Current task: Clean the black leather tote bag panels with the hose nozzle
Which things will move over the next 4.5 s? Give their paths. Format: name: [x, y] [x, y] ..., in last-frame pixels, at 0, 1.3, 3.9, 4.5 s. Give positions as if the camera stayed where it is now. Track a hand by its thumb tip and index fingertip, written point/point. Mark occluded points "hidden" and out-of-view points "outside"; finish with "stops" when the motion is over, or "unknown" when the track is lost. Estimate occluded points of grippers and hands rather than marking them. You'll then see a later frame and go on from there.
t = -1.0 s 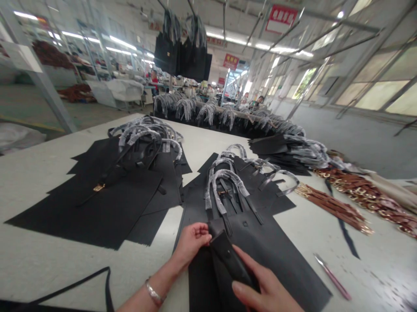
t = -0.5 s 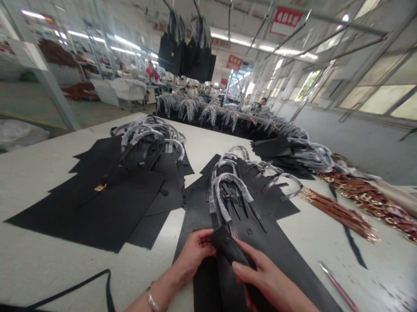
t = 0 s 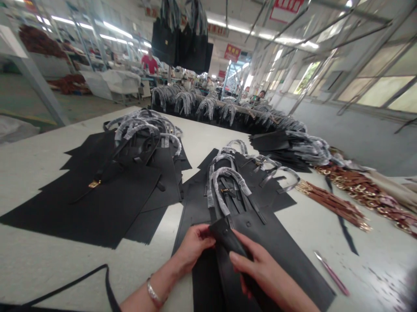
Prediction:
black hose nozzle: [232, 247] [268, 244] [323, 310] outside
black tote panel with long buckle strap: [257, 267] [235, 267] [262, 248] [239, 281]
left hand: [220, 244]/[222, 235] [215, 225]/[212, 212] [301, 229]/[293, 224] [264, 281]/[274, 267]
right hand: [232, 254]/[230, 230] [257, 228]/[252, 226] outside/[320, 297] outside/[309, 297]

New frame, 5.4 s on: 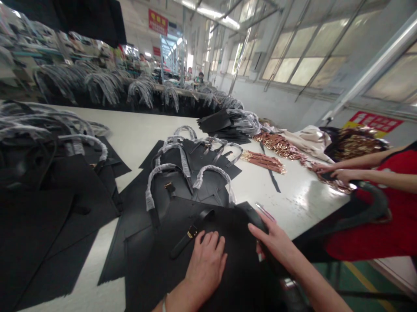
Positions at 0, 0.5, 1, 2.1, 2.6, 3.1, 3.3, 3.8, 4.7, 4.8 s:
black hose nozzle: [257, 225] [254, 247] [238, 227] [203, 226] [178, 224] [207, 228] [231, 242] [236, 237] [239, 257] [239, 241]
black tote panel with long buckle strap: [199, 264] [199, 264] [199, 264] [199, 264] [199, 264] [199, 264] [195, 259] [194, 239] [197, 279] [198, 275]
left hand: [225, 253]/[227, 239] [225, 252]/[223, 238] [223, 255]/[224, 246] [221, 260]/[225, 253] [225, 260]/[227, 251] unknown
right hand: [250, 223]/[252, 210] [250, 252]/[244, 233] [233, 230]/[229, 212] [201, 237]/[193, 220] [169, 238]/[166, 217] [208, 254]/[204, 219] [231, 260]/[230, 228] [241, 263]/[232, 237] [242, 270]/[235, 245] [241, 260]/[238, 236]

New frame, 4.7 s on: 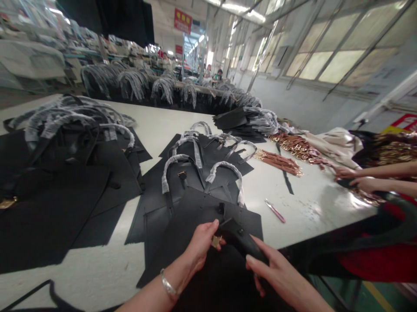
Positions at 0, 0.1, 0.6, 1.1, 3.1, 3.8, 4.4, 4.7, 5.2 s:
black hose nozzle: [244, 242] [245, 228] [246, 253] [246, 251] hidden [245, 204] [244, 208] [242, 195] [238, 187]
black tote panel with long buckle strap: [203, 256] [205, 253] [206, 257] [206, 253] [65, 204] stops
left hand: [222, 218]/[225, 232] [222, 220]/[226, 231] [229, 246]/[232, 236] [229, 247]/[233, 235] [179, 186]/[179, 174] [215, 241]/[221, 215] stops
right hand: [245, 251]/[241, 232] [245, 243]/[244, 225] [248, 272]/[246, 244] [248, 271]/[245, 243] unknown

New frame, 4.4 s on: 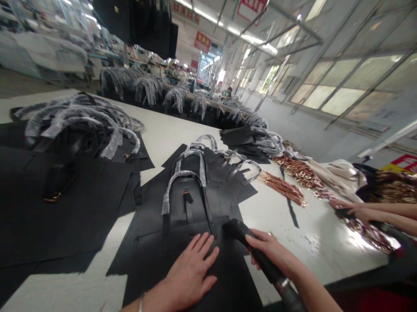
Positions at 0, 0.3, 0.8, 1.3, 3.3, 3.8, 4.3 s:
black hose nozzle: [250, 244] [248, 226] [245, 217] [248, 251] [201, 246] [177, 239] [172, 233]
left hand: [213, 279]/[221, 249] [213, 280]/[221, 249] [212, 281]/[221, 249] [227, 287]/[230, 256] [232, 299]/[225, 298] unknown
right hand: [245, 233]/[243, 236] [243, 219]/[243, 223] [241, 214]/[241, 216] [246, 249]/[240, 246] [203, 253]/[197, 244] [171, 249]/[168, 243] [163, 239]/[164, 231]

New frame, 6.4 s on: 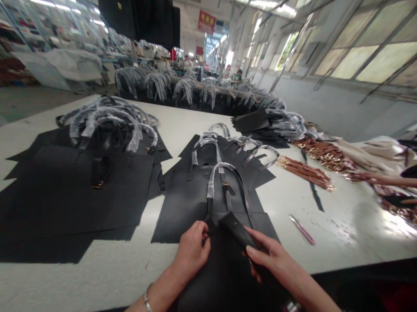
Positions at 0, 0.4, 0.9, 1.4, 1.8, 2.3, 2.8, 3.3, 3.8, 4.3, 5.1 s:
black hose nozzle: [242, 236] [247, 229] [245, 230] [246, 225] [248, 232] [250, 248] [262, 245] [261, 254] [289, 248] [281, 240] [312, 229]
black tote panel with short buckle strap: [225, 264] [230, 255] [226, 234] [227, 222] [232, 261] [241, 271] [243, 273] [242, 271] [248, 279] [244, 272] [233, 268]
left hand: [204, 239]/[208, 236] [219, 224]/[213, 207] [230, 185]/[230, 186] [219, 187]/[224, 186] [213, 218]/[214, 217] [231, 231]/[231, 230] [235, 237]/[236, 240] [239, 243]/[242, 243] [227, 233]/[226, 225] [223, 223]/[218, 209] [217, 216]/[208, 212]
right hand: [241, 245]/[237, 227] [249, 240]/[247, 220] [248, 253]/[251, 226] [245, 250]/[252, 223] [247, 241]/[257, 224] [254, 268]/[247, 235] [265, 263]/[259, 235] [272, 283]/[260, 251] [284, 253]/[278, 239] [275, 236]/[276, 239] [302, 221]/[303, 224]

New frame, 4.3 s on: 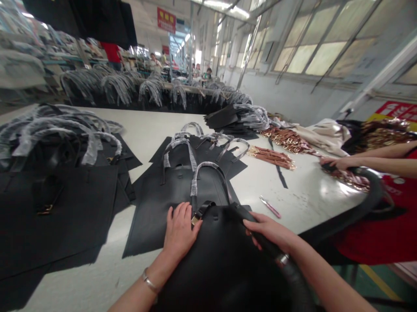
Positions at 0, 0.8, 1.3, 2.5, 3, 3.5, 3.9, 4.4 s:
black hose nozzle: [249, 222] [273, 206] [286, 254] [291, 244] [295, 240] [257, 241] [243, 226] [244, 214]
black tote panel with short buckle strap: [222, 260] [211, 259] [191, 241] hidden [201, 234] [196, 241] [189, 245] [193, 242]
left hand: [200, 219]/[194, 207] [194, 214]/[184, 213] [170, 205]/[162, 208] unknown
right hand: [243, 219]/[246, 222] [264, 201]/[267, 203] [285, 258]/[279, 248] [289, 246]/[286, 236] [294, 247]/[292, 232] [257, 250]/[248, 233] [245, 238]/[238, 225] [239, 222]/[238, 208]

